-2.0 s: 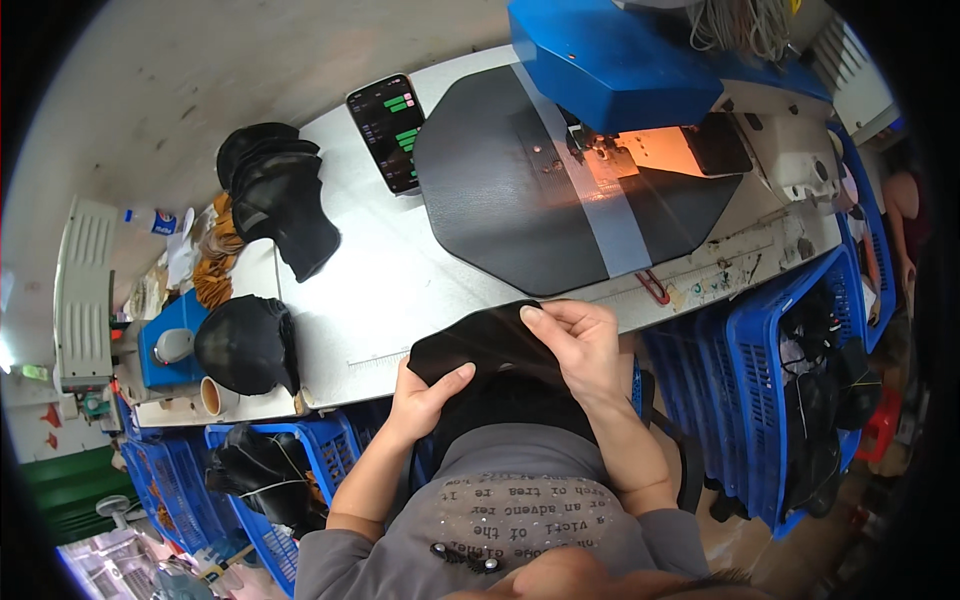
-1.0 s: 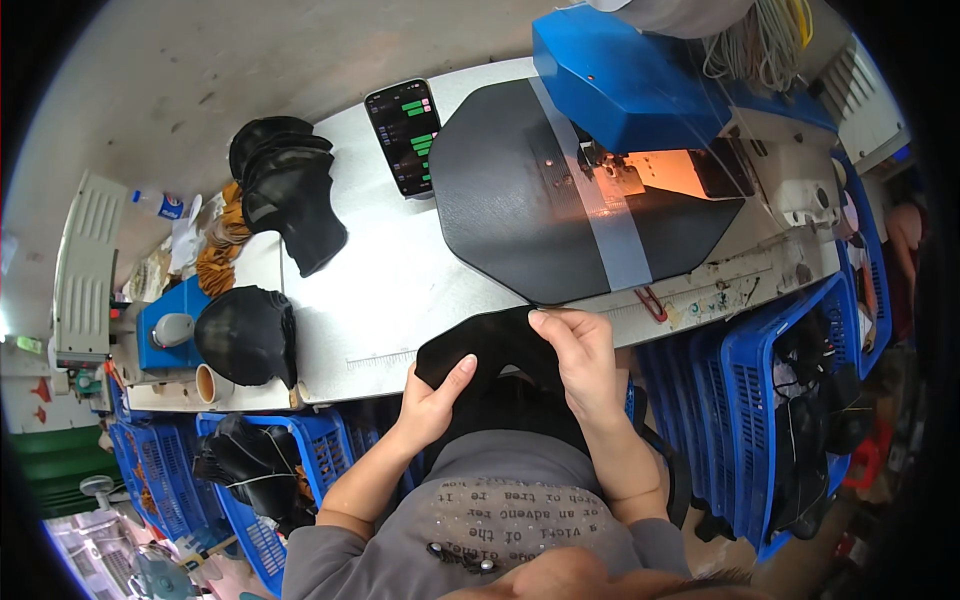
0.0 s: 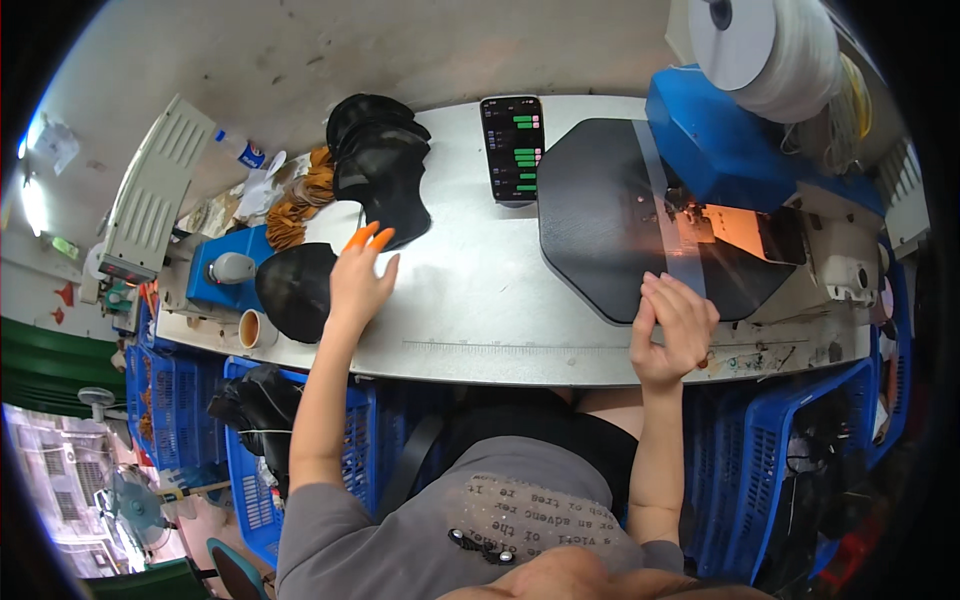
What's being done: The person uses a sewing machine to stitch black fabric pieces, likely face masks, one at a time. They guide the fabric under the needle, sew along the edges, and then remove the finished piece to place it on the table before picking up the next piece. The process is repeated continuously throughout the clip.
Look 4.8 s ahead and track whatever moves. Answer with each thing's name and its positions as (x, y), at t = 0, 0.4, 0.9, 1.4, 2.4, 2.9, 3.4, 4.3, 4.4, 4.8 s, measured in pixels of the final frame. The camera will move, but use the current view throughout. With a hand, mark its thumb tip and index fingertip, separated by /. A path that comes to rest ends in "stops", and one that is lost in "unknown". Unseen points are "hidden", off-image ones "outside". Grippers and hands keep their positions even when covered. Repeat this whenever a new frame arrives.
black fabric piece: (384, 183) (381, 184) (398, 177) (592, 189) (577, 159) (583, 129) (587, 128) (578, 123) (578, 119) (575, 127)
left hand: (392, 263)/(382, 234) (411, 248)/(406, 243) (403, 200)/(391, 205) (638, 306)/(641, 288) (637, 253)/(654, 223) (623, 240)/(645, 214) (618, 238)/(637, 210) (613, 232)/(634, 206) stops
right hand: (641, 296)/(642, 287) (635, 305)/(637, 294) (626, 305)/(628, 293) (662, 287)/(665, 287) (672, 237)/(678, 231) (677, 237)/(682, 223) (675, 239)/(678, 222) (698, 268)/(702, 258) stops

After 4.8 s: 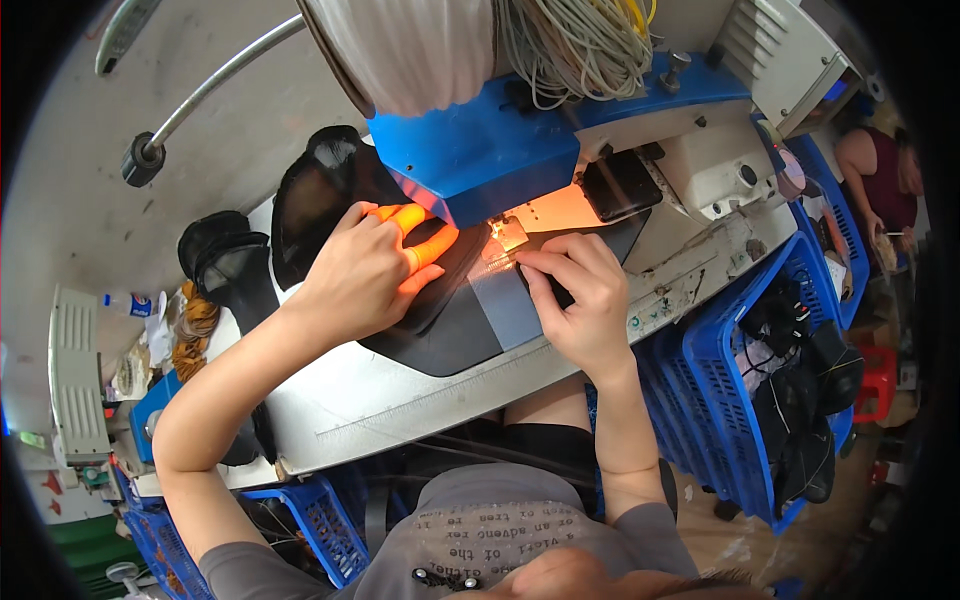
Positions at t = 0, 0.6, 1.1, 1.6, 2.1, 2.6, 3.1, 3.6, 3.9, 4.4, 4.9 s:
black fabric piece: (327, 207) (325, 235) (336, 280) (342, 272) (355, 256) (366, 241) (360, 242) (346, 233) (338, 222) (324, 230) (364, 301)
left hand: (428, 274)/(441, 234) (436, 274)/(432, 242) (461, 265)/(441, 247) (452, 257)/(440, 237) (446, 315)/(450, 263) (456, 316)/(462, 265) (446, 311)/(462, 264) (432, 288)/(465, 261) (423, 278)/(452, 253) (417, 266)/(459, 225) (466, 278)/(456, 240)
right hand: (530, 269)/(527, 258) (531, 269)/(529, 259) (529, 270)/(528, 260) (494, 281)/(514, 289) (511, 282)/(524, 291) (513, 283)/(526, 291) (509, 279)/(524, 287) (514, 285)/(527, 288) (552, 274)/(562, 278) stops

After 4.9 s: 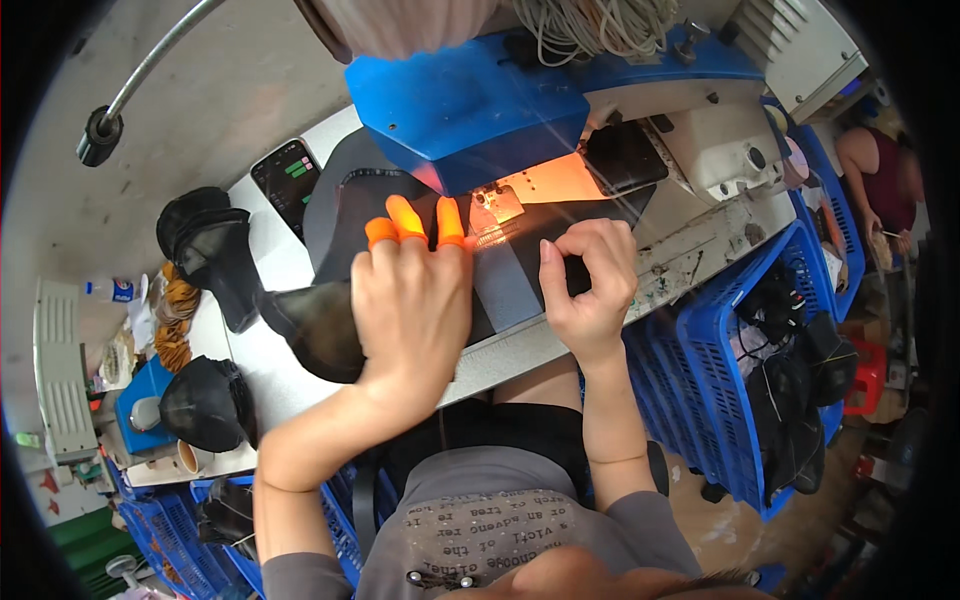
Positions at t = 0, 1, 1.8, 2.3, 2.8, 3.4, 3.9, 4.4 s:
black fabric piece: (345, 277) (335, 399) (404, 429) (413, 449) (427, 450) (344, 476) (183, 438) (184, 423)
left hand: (455, 252)/(444, 211) (419, 401)/(431, 356) (388, 399)/(402, 392) (403, 376)/(421, 383) (432, 360)/(438, 363) (379, 432)/(388, 402) (241, 386)/(215, 368) (262, 300)/(259, 293)
right hand: (544, 247)/(556, 254) (506, 348)/(474, 334) (456, 389)/(457, 369) (467, 389)/(472, 365) (468, 361)/(467, 357) (453, 403)/(453, 391) (493, 304)/(481, 296) (489, 302)/(481, 295)

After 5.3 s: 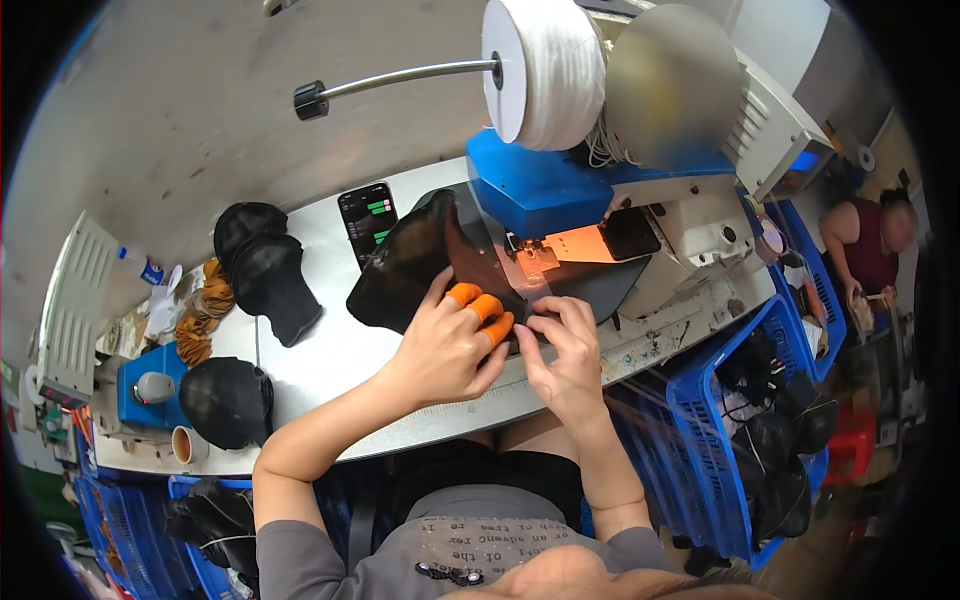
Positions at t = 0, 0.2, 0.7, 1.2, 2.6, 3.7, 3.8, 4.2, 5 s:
black fabric piece: (415, 267) (406, 276) (411, 253) (410, 205) (418, 192) (421, 260) (420, 260) (438, 232) (431, 242)
left hand: (496, 347)/(502, 322) (498, 339)/(501, 305) (497, 316)/(506, 280) (481, 292)/(501, 264) (476, 276)/(489, 257) (482, 294)/(492, 268) (475, 297)/(489, 272) (478, 304)/(488, 273) (483, 321)/(498, 277)
right hand: (519, 332)/(526, 324) (520, 314)/(528, 305) (528, 278)/(534, 267) (522, 267)/(526, 259) (559, 299)/(558, 290) (557, 298)/(556, 288) (556, 298)/(555, 288) (543, 298)/(551, 294) (534, 298)/(546, 304)

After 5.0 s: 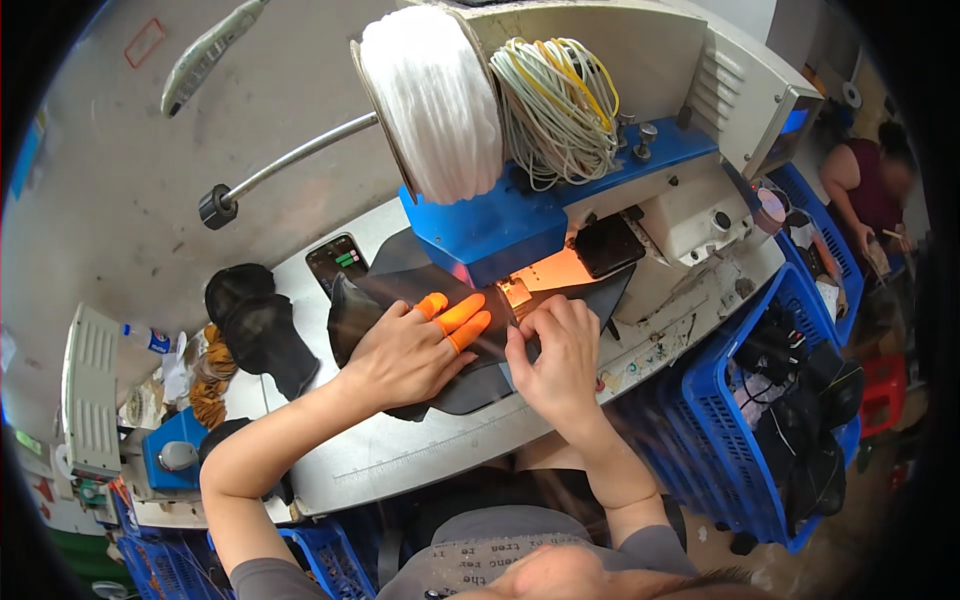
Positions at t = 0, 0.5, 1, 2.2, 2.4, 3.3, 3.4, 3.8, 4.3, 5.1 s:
black fabric piece: (393, 297) (382, 290) (356, 273) (374, 356) (380, 372) (394, 465) (398, 463) (426, 461) (428, 453) (428, 451)
left hand: (467, 362)/(475, 315) (461, 345)/(476, 317) (441, 318)/(461, 292) (463, 370)/(437, 326) (469, 409)/(445, 358) (372, 463)/(380, 441) (379, 461)/(387, 441) (408, 464)/(413, 447) (412, 458)/(415, 443) (416, 456)/(420, 438)
right hand: (515, 332)/(528, 337) (514, 328)/(527, 334) (553, 331)/(562, 336) (550, 326)/(559, 333) (551, 325)/(558, 331) (433, 439)/(434, 432) (439, 435)/(440, 428) (461, 423)/(450, 423) (457, 412)/(450, 416) (458, 408)/(453, 413)

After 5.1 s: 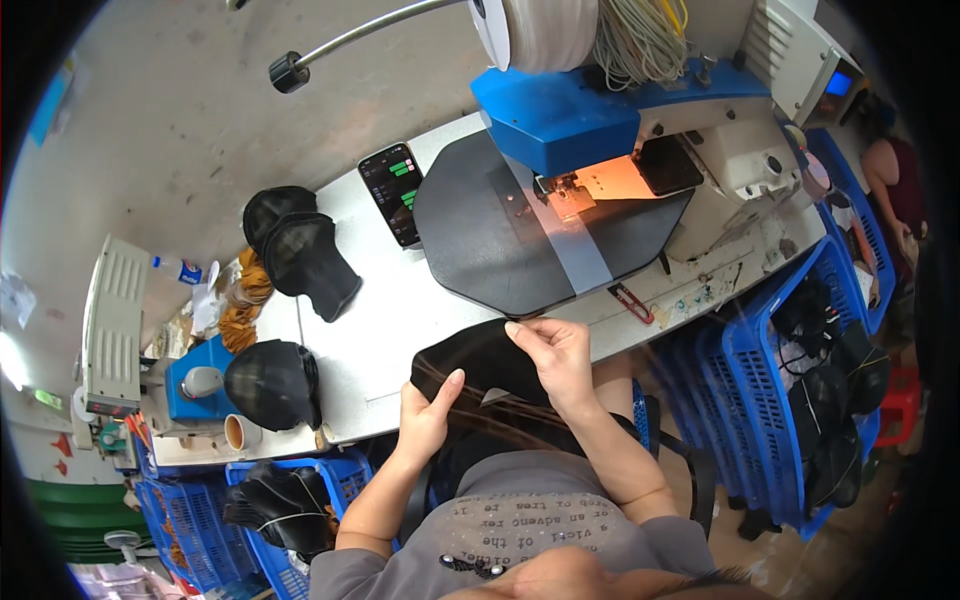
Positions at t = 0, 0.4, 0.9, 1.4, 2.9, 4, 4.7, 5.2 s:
black fabric piece: (477, 363) (475, 371) (236, 378) (261, 379) stops
black fabric piece: (310, 261) (310, 261) (310, 261) (310, 261) (434, 232) (429, 153) (413, 165) (407, 179)
left hand: (461, 373)/(465, 356) (456, 377)/(466, 356) (280, 394)/(258, 372) (347, 340)/(330, 317) (536, 285)/(542, 238) (509, 231)/(522, 201) stops
right hand: (509, 322)/(503, 329) (509, 343)/(504, 340) (632, 558)/(611, 555) (805, 449)/(790, 468) (567, 247)/(571, 236) (566, 207)/(568, 206) (592, 232)/(591, 221) (592, 231)/(591, 222)

